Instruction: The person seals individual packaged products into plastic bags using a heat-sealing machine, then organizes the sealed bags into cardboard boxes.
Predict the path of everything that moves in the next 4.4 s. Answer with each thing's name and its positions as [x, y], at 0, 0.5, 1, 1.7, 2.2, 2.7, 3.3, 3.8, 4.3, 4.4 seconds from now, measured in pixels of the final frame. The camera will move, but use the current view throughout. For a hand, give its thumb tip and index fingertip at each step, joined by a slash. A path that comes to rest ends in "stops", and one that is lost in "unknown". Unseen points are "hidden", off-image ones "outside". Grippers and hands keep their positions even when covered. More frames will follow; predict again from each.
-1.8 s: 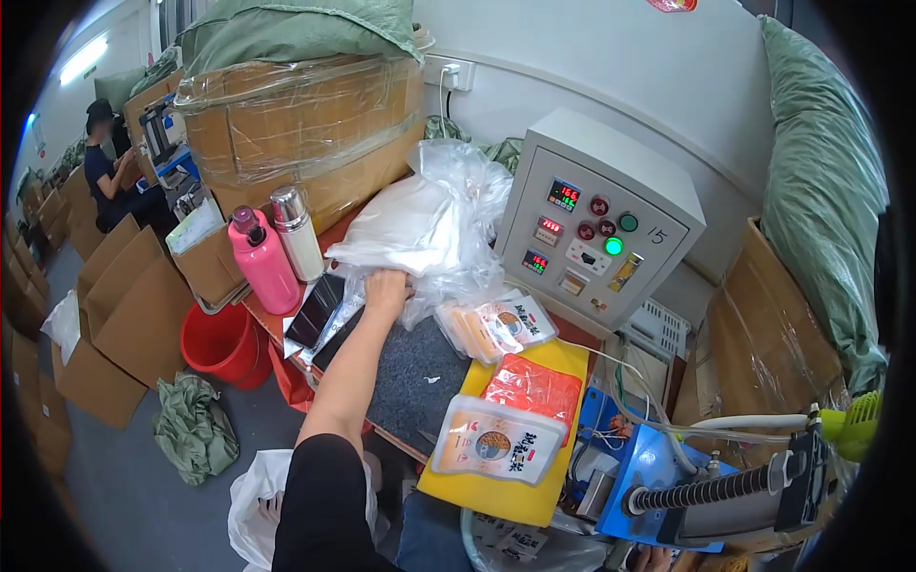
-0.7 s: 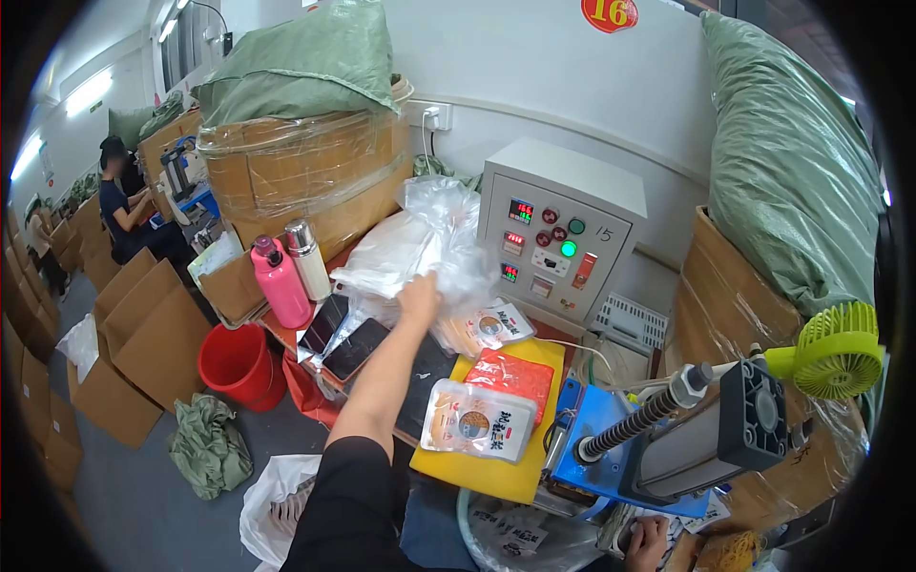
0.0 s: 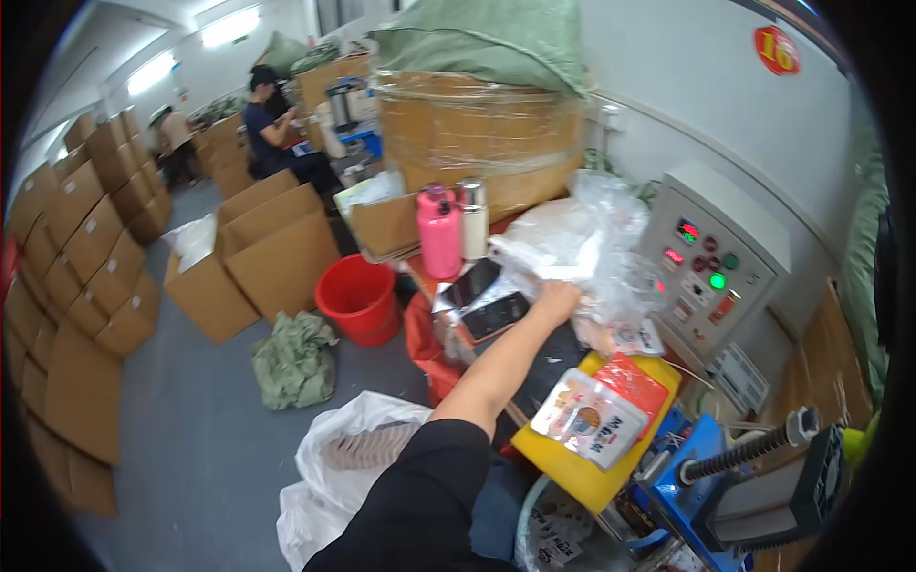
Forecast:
printed pouch: [590, 303] [509, 331] [554, 532] hidden hidden hidden hidden hidden hidden hidden
printed pouch: [590, 418] [590, 418] [590, 418] [582, 435] [601, 516] [577, 469] outside [607, 551] stops
printed pouch: hidden hidden hidden hidden hidden hidden [608, 449] [608, 449] [579, 464] [576, 468]
left hand: [577, 299]/[571, 300] [449, 344]/[459, 332] [515, 520]/[525, 517] [554, 505]/[577, 476] [594, 529]/[596, 520] [559, 487]/[576, 484] outside [616, 540]/[618, 535] [562, 496]/[589, 477] [560, 488]/[578, 475]
right hand: outside/[671, 569] outside/[671, 564] outside outside outside outside outside outside outside outside

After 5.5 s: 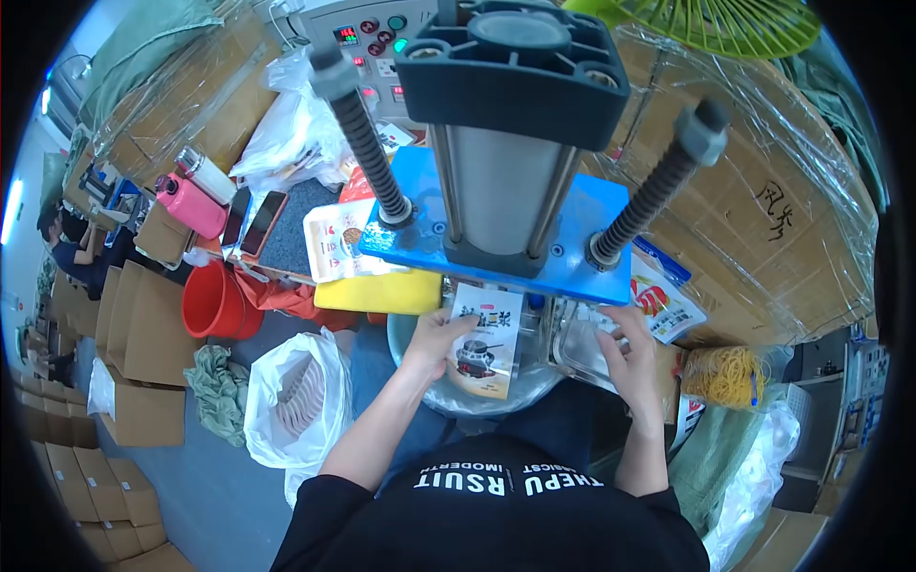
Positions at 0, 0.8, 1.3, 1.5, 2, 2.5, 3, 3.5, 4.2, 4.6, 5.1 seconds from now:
printed pouch: [352, 240] [374, 271] [488, 399] [480, 365] [479, 334] [479, 334] hidden hidden hidden hidden hidden
printed pouch: hidden hidden [353, 243] [353, 243] [353, 243] [409, 306] [491, 385] [479, 337] hidden hidden hidden
printed pouch: hidden hidden hidden hidden hidden hidden [355, 243] [355, 243] [445, 337] [492, 392] [482, 340]
small white plastic spout: hidden [595, 329] [515, 357] [493, 300] hidden hidden hidden hidden hidden hidden hidden
small white plastic spout: hidden hidden hidden hidden hidden [560, 356] [508, 330] hidden hidden hidden hidden
small white plastic spout: hidden hidden hidden hidden hidden hidden hidden hidden [549, 358] [514, 341] hidden
left hand: [474, 321]/[479, 319] [381, 309]/[381, 295] [480, 394]/[482, 388] [474, 345]/[477, 339] [407, 283]/[398, 269] [401, 328]/[402, 313] [484, 373]/[488, 368] [457, 306]/[453, 303] [432, 355]/[439, 339] [480, 381]/[482, 378] [462, 315]/[463, 310]
right hand: [591, 342]/[590, 320] [599, 332]/[595, 321] [513, 368]/[508, 347] [553, 350]/[552, 327] [596, 335]/[597, 326] [568, 352]/[566, 342] [529, 358]/[529, 328] [591, 342]/[593, 334] [553, 367]/[549, 353] [530, 366]/[523, 337] [574, 334]/[576, 316]

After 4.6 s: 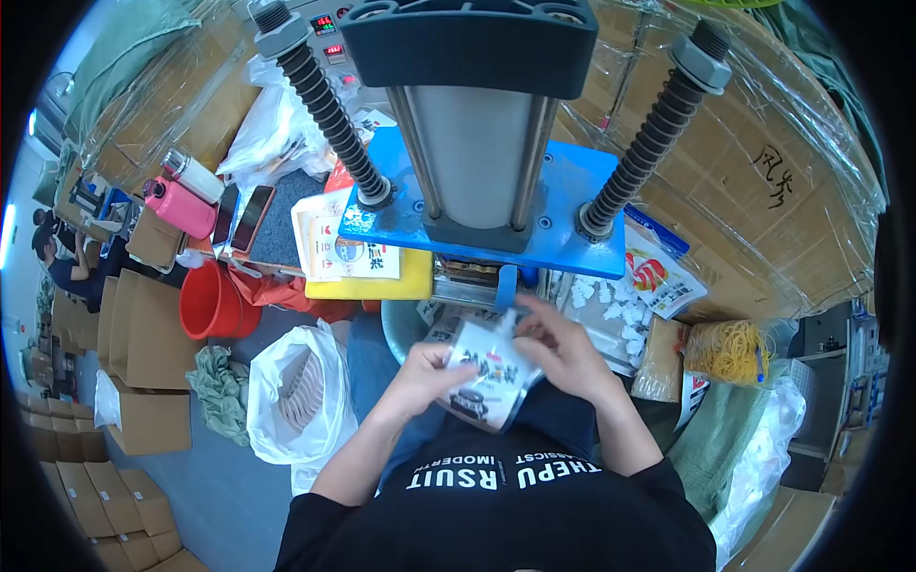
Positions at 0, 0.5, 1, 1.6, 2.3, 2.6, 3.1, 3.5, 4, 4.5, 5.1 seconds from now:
printed pouch: [487, 376] [475, 322] [475, 315] hidden hidden hidden hidden hidden hidden hidden hidden
printed pouch: [348, 246] [348, 246] [366, 260] [488, 369] [476, 317] [476, 317] hidden hidden hidden hidden hidden
printed pouch: hidden hidden hidden [341, 232] [341, 232] [360, 260] [486, 383] [477, 321] [476, 312] hidden hidden
printed pouch: hidden hidden hidden hidden hidden hidden [341, 232] [341, 232] [353, 259] [454, 354] [486, 356]
small white plastic spout: hidden hidden [574, 317] [505, 311] hidden hidden hidden hidden hidden hidden hidden
small white plastic spout: hidden hidden hidden hidden hidden [592, 306] [510, 346] hidden hidden hidden hidden
small white plastic spout: hidden hidden hidden hidden hidden hidden hidden hidden hidden [532, 346] [497, 296]
left hand: [475, 365]/[478, 361] [454, 297]/[455, 293] [366, 293]/[368, 277] [472, 353]/[476, 349] [376, 293]/[365, 263] [370, 293]/[369, 281] [473, 379]/[474, 371] [464, 298]/[468, 295] [385, 313]/[386, 283] [458, 352]/[461, 337] [483, 343]/[488, 337]
right hand: [525, 346]/[517, 317] [571, 312]/[572, 293] [579, 316]/[572, 298] [536, 344]/[536, 324] [604, 304]/[601, 293] [595, 313]/[593, 300] [514, 350]/[506, 336] [601, 331]/[602, 305] [603, 315]/[604, 299] [543, 351]/[535, 337] [584, 329]/[588, 301]

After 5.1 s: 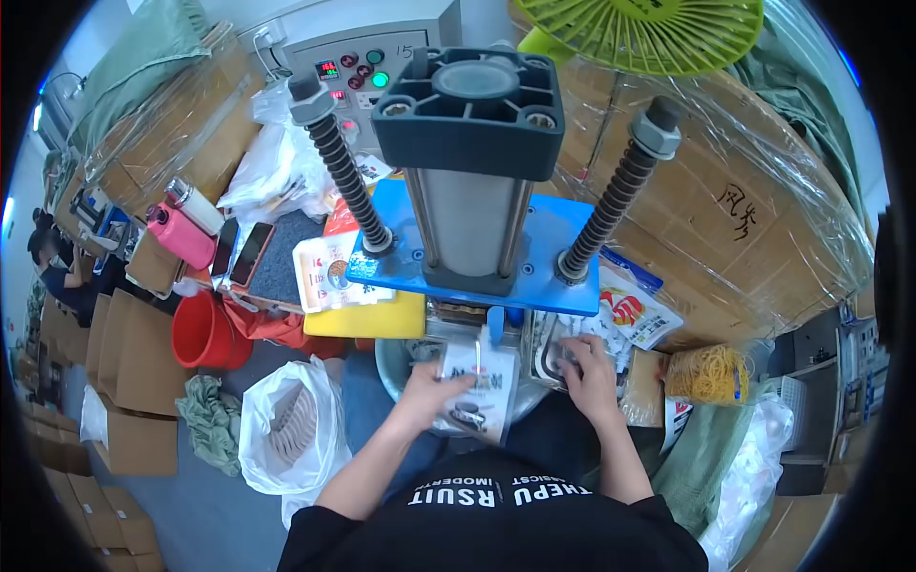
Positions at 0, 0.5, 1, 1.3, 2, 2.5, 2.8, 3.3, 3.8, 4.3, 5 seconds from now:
printed pouch: [475, 389] [468, 357] [466, 350] hidden hidden hidden hidden hidden hidden hidden hidden
printed pouch: [342, 272] [342, 272] [362, 312] [432, 348] [473, 355] [465, 357] hidden hidden hidden hidden hidden
printed pouch: hidden hidden hidden [338, 274] [338, 274] [353, 289] [343, 277] [469, 376] [466, 365] [465, 354] hidden
printed pouch: hidden hidden hidden hidden hidden hidden hidden [341, 274] [341, 274] [341, 274] [470, 386]
small white plastic spout: hidden hidden hidden hidden hidden hidden [561, 356] [516, 371] [472, 311] hidden hidden
left hand: [473, 377]/[477, 373] [465, 337]/[467, 334] [367, 344]/[368, 322] [414, 369]/[420, 352] [458, 340]/[460, 339] [378, 344]/[371, 316] [364, 325]/[362, 313] [448, 387]/[453, 376] [456, 351]/[461, 347] [392, 318]/[378, 299] [455, 397]/[460, 386]
right hand: [567, 363]/[570, 338] [566, 372]/[565, 361] [572, 358]/[569, 344] [543, 372]/[539, 348] [572, 353]/[571, 335] [574, 351]/[572, 342] [571, 349]/[568, 342] [525, 376]/[518, 363] [558, 352]/[559, 329] [590, 344]/[589, 337] [514, 374]/[504, 359]

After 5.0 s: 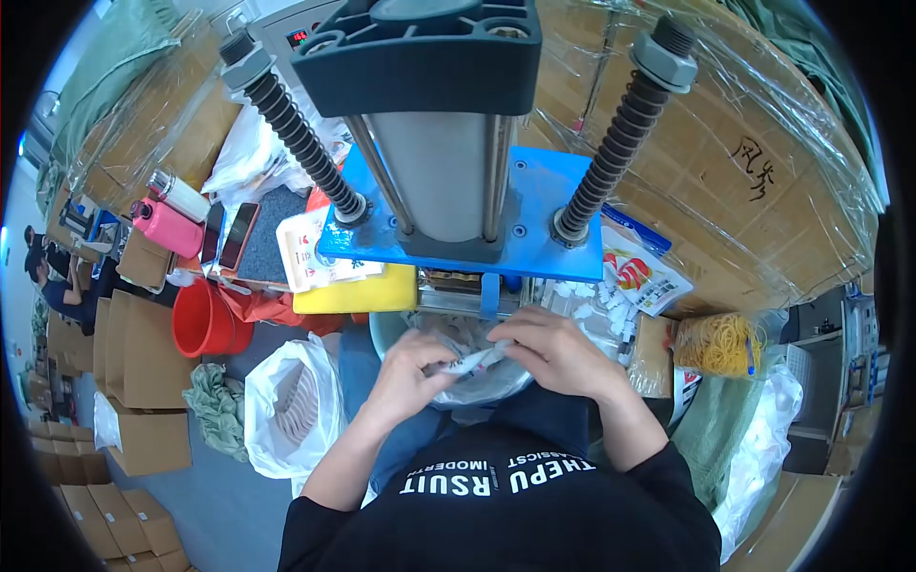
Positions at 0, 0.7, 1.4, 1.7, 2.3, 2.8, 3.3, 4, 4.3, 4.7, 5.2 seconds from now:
printed pouch: [465, 362] [463, 332] [456, 327] hidden hidden hidden hidden hidden hidden hidden hidden
printed pouch: [328, 249] [328, 249] [344, 274] [467, 354] [466, 332] [463, 321] hidden hidden hidden hidden hidden
printed pouch: hidden hidden hidden [336, 263] [336, 263] [351, 292] [467, 363] [461, 330] [462, 326] hidden hidden
printed pouch: hidden hidden hidden hidden hidden hidden [325, 251] [325, 251] [354, 291] [388, 293] [416, 320]
small white plastic spout: hidden hidden [564, 326] [522, 341] hidden hidden hidden hidden hidden hidden hidden
small white plastic spout: hidden hidden hidden hidden hidden hidden hidden hidden [586, 308] [525, 341] [519, 353]
left hand: [450, 373]/[455, 360] [457, 310]/[460, 305] [362, 320]/[365, 303] [454, 369]/[455, 355] [459, 311]/[460, 307] [360, 323]/[359, 297] [457, 376]/[457, 363] [434, 299]/[435, 295] [366, 323]/[363, 299] [390, 323]/[391, 309] [398, 337]/[403, 321]
right hand: [511, 347]/[500, 332] [581, 340]/[579, 324] [569, 328]/[566, 312] [527, 350]/[513, 326] [589, 320]/[588, 298] [586, 324]/[582, 303] [512, 351]/[505, 328] [586, 322]/[588, 303] [588, 317]/[587, 304] [537, 341]/[530, 328] [529, 346]/[521, 338]

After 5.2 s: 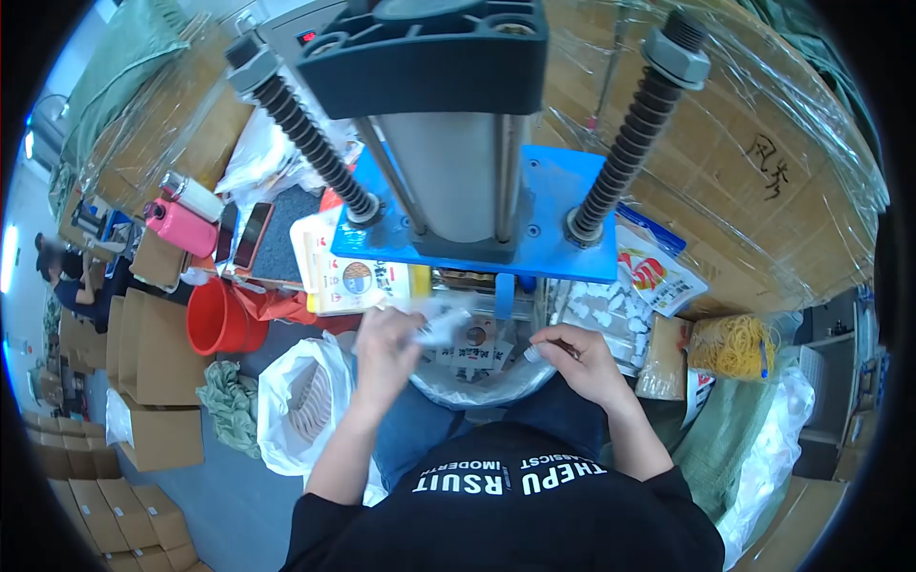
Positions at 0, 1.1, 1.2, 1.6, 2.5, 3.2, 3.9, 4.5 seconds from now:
printed pouch: [429, 320] [476, 325] [476, 325] hidden hidden hidden hidden hidden
printed pouch: [358, 280] [363, 279] [369, 296] [436, 326] [486, 365] [475, 327] hidden hidden
printed pouch: hidden hidden hidden [345, 252] [345, 252] [362, 286] [492, 381] [481, 353]
small white plastic spout: hidden hidden hidden [560, 356] [501, 304] hidden hidden hidden
small white plastic spout: hidden hidden hidden hidden hidden hidden [512, 346] [489, 289]
left hand: [411, 337]/[416, 321] [384, 311]/[373, 285] [378, 324]/[375, 299] [423, 342]/[421, 334] [478, 355]/[481, 352] [377, 324]/[373, 297] [483, 381]/[476, 387] [476, 338]/[481, 331]
right hand: [542, 347]/[534, 338] [596, 323]/[597, 307] [598, 323]/[601, 308] [570, 346]/[562, 338] [548, 337]/[550, 302] [599, 313]/[590, 298] [516, 349]/[511, 329] [570, 320]/[570, 292]

